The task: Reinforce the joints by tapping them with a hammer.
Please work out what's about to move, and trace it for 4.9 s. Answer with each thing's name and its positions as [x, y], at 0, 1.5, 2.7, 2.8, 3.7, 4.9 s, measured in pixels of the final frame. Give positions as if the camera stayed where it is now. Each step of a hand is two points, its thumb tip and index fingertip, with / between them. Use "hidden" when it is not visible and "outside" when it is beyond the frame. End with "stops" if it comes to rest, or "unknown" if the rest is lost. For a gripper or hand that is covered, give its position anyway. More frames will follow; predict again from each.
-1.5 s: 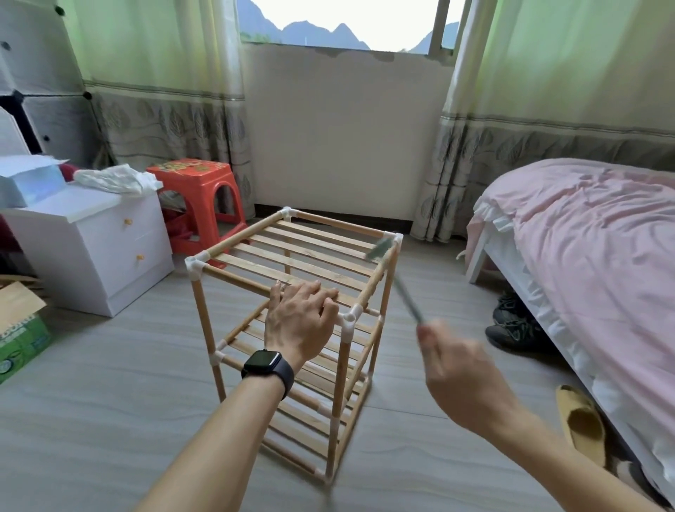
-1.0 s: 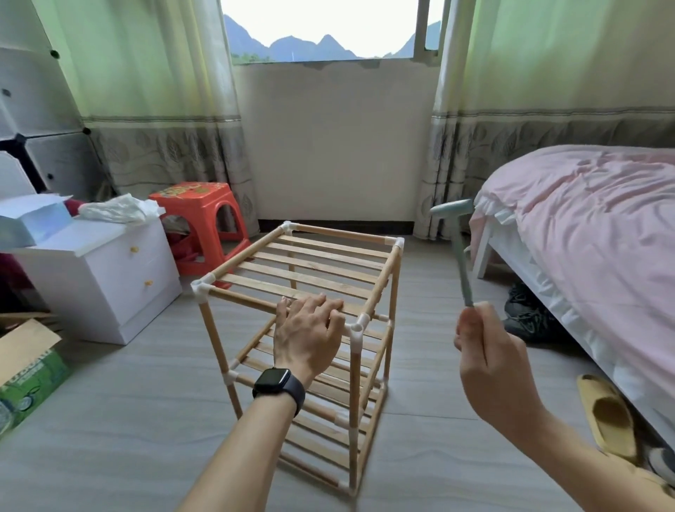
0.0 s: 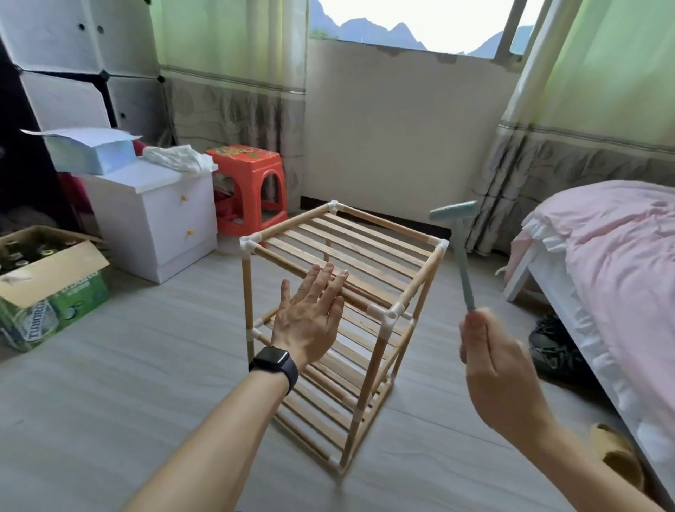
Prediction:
wooden slatted shelf rack: [337, 329] [341, 326] [346, 326] [344, 328] [343, 330] [323, 322]
small green hammer: [463, 262] [396, 237] [485, 321] [472, 328] [493, 292] [411, 313]
left hand: [338, 296]/[345, 267] [354, 293]/[342, 268] [425, 305]/[418, 295] [423, 305]/[419, 293] [422, 303]/[414, 294] [354, 283]/[359, 277]
right hand: [462, 313]/[456, 349] [413, 262]/[404, 279] [516, 361]/[510, 385] [502, 362]/[499, 388] [523, 330]/[518, 357] [436, 338]/[442, 367]

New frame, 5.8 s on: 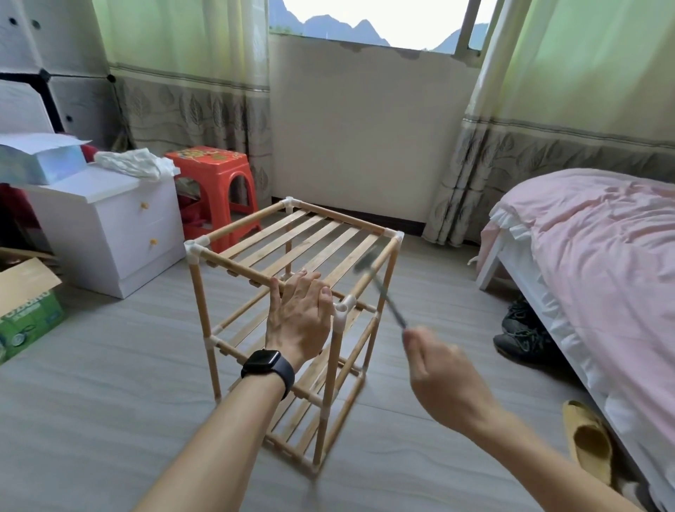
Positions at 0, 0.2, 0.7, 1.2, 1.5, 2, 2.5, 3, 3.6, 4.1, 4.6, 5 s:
wooden slatted shelf rack: [293, 329] [293, 328] [311, 331] [312, 327] [313, 326] [308, 318] [303, 311] [300, 312] [302, 310] [300, 308] [297, 304] [318, 300]
small green hammer: [386, 296] [390, 303] [436, 285] [453, 255] [441, 269] [418, 395] [397, 383] [394, 373] [390, 369] [393, 376] [410, 381] [399, 378]
left hand: [323, 291]/[328, 289] [322, 290]/[331, 295] [329, 273]/[326, 262] [355, 311]/[347, 281] [354, 303]/[340, 286] [359, 395]/[356, 353] [343, 358]/[334, 340] [342, 359]/[333, 340] [340, 359]/[333, 339] [339, 358]/[332, 341] [334, 358]/[331, 342] [313, 352]/[319, 324]
right hand: [405, 324]/[406, 352] [409, 336]/[416, 373] [461, 297]/[461, 329] [459, 283]/[454, 307] [458, 288]/[449, 313] [437, 424]/[438, 450] [416, 405]/[418, 423] [407, 394]/[409, 410] [408, 386]/[405, 400] [408, 391]/[411, 407] [423, 410]/[422, 427] [414, 404]/[419, 423]

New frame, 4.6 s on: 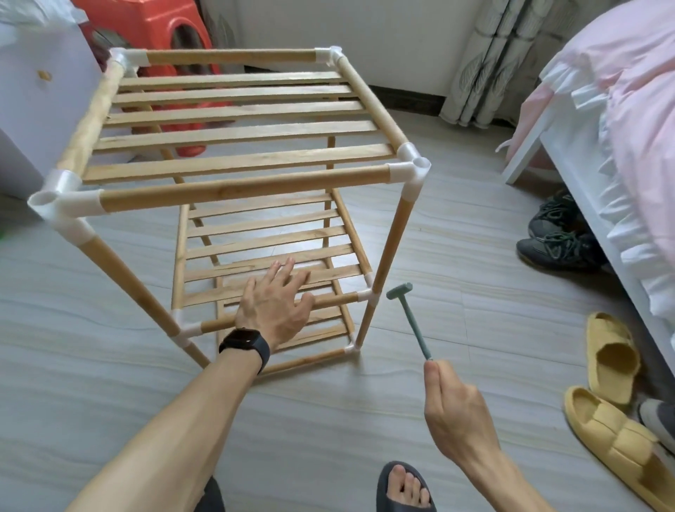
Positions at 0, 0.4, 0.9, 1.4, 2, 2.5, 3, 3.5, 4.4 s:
wooden slatted shelf rack: [253, 216] [284, 211] [286, 214] [283, 212] [282, 211] [277, 230] [277, 230] [291, 217] [263, 241]
small green hammer: [413, 324] [397, 323] [370, 335] [394, 304] [366, 332] [371, 335] [400, 338] [425, 327] [402, 346]
left hand: [309, 290]/[307, 266] [281, 283]/[288, 245] [322, 307]/[328, 290] [322, 307]/[324, 286] [318, 306]/[319, 281] [237, 325]/[233, 289] [329, 345]/[323, 331] [350, 270]/[350, 259] [323, 309]/[318, 281]
right hand: [429, 365]/[426, 384] [417, 362]/[421, 382] [393, 366]/[399, 384] [410, 348]/[402, 365] [391, 357]/[391, 372] [396, 363]/[396, 387] [421, 365]/[420, 390] [446, 362]/[446, 389] [425, 383]/[428, 404]

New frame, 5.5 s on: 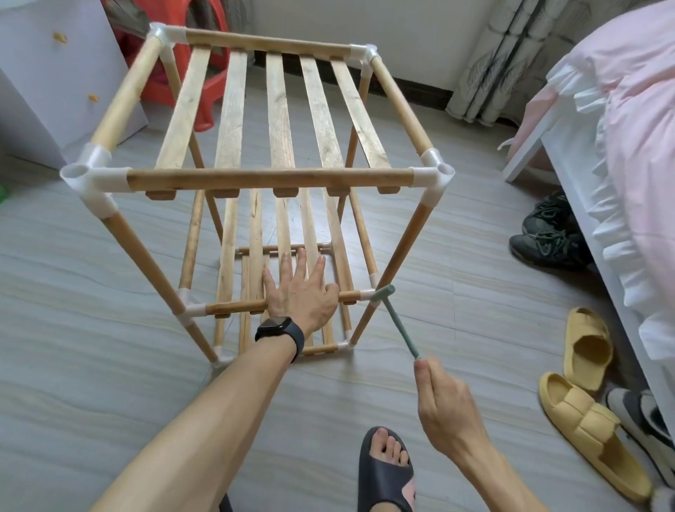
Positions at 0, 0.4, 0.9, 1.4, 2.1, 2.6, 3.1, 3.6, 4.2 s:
wooden slatted shelf rack: [272, 211] [297, 201] [321, 202] [321, 201] [323, 198] [326, 209] [330, 198] [323, 206] [321, 209]
small green hammer: [401, 325] [429, 321] [371, 319] [357, 301] [369, 295] [417, 332] [434, 333] [430, 314] [425, 325]
left hand: [332, 279]/[321, 251] [325, 280]/[333, 251] [303, 279]/[295, 255] [299, 277]/[294, 251] [282, 272]/[279, 244] [235, 316]/[244, 331] [377, 271]/[366, 246] [352, 281]/[344, 256] [348, 283]/[343, 259]
right hand: [419, 362]/[416, 384] [440, 358]/[434, 383] [392, 354]/[394, 373] [370, 338]/[372, 356] [384, 330]/[385, 352] [433, 363]/[432, 393] [451, 371]/[447, 396] [446, 349]/[440, 372] [444, 361]/[433, 375]

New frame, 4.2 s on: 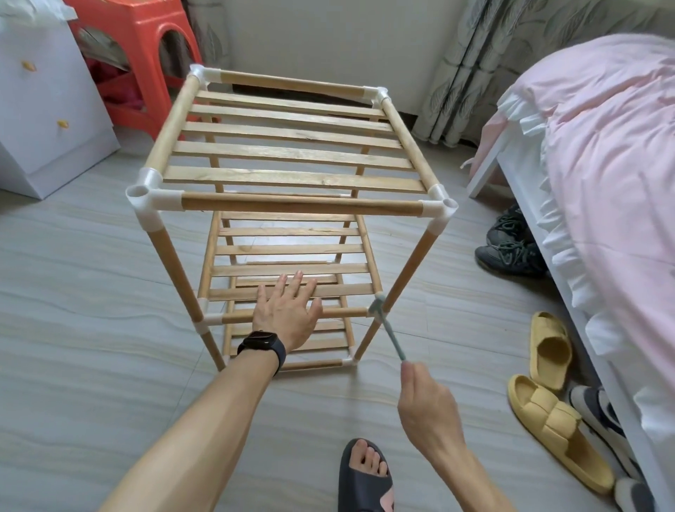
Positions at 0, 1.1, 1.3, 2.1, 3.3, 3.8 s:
wooden slatted shelf rack: [290, 227] [283, 232] [283, 232] [290, 225] [293, 220] [307, 207]
small green hammer: [391, 333] [372, 354] [365, 356] [368, 349] [386, 365] [387, 364]
left hand: [319, 297]/[314, 274] [310, 313]/[310, 287] [312, 314]/[317, 296] [311, 311]/[318, 293] [354, 305]/[338, 280] [355, 289]/[361, 268]
right hand: [409, 365]/[400, 380] [390, 390]/[390, 410] [383, 389]/[388, 407] [392, 375]/[389, 392] [396, 396]/[391, 421] [394, 386]/[385, 410]

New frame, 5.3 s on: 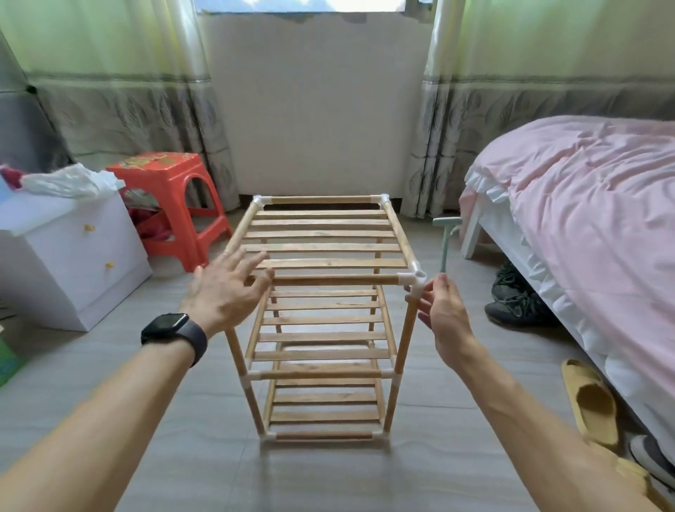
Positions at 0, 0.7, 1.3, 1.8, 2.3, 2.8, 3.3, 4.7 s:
wooden slatted shelf rack: [322, 317] [319, 320] [326, 336] [353, 342] [355, 353] [362, 352] [356, 345] [352, 343]
small green hammer: [445, 247] [365, 215] [282, 310] [301, 340] [316, 422] [306, 417] [300, 402] [301, 385]
left hand: [272, 268]/[264, 252] [215, 318]/[222, 315] [248, 358]/[258, 344] [266, 378]/[281, 370] [280, 426]/[276, 423] [280, 426]/[270, 428] [276, 411]/[271, 410] [269, 416]/[268, 406]
right hand: [440, 275]/[418, 289] [364, 233]/[353, 253] [290, 331]/[296, 351] [306, 361]/[310, 378] [336, 453]/[345, 471] [333, 448]/[340, 473] [330, 424]/[336, 450] [325, 416]/[333, 444]

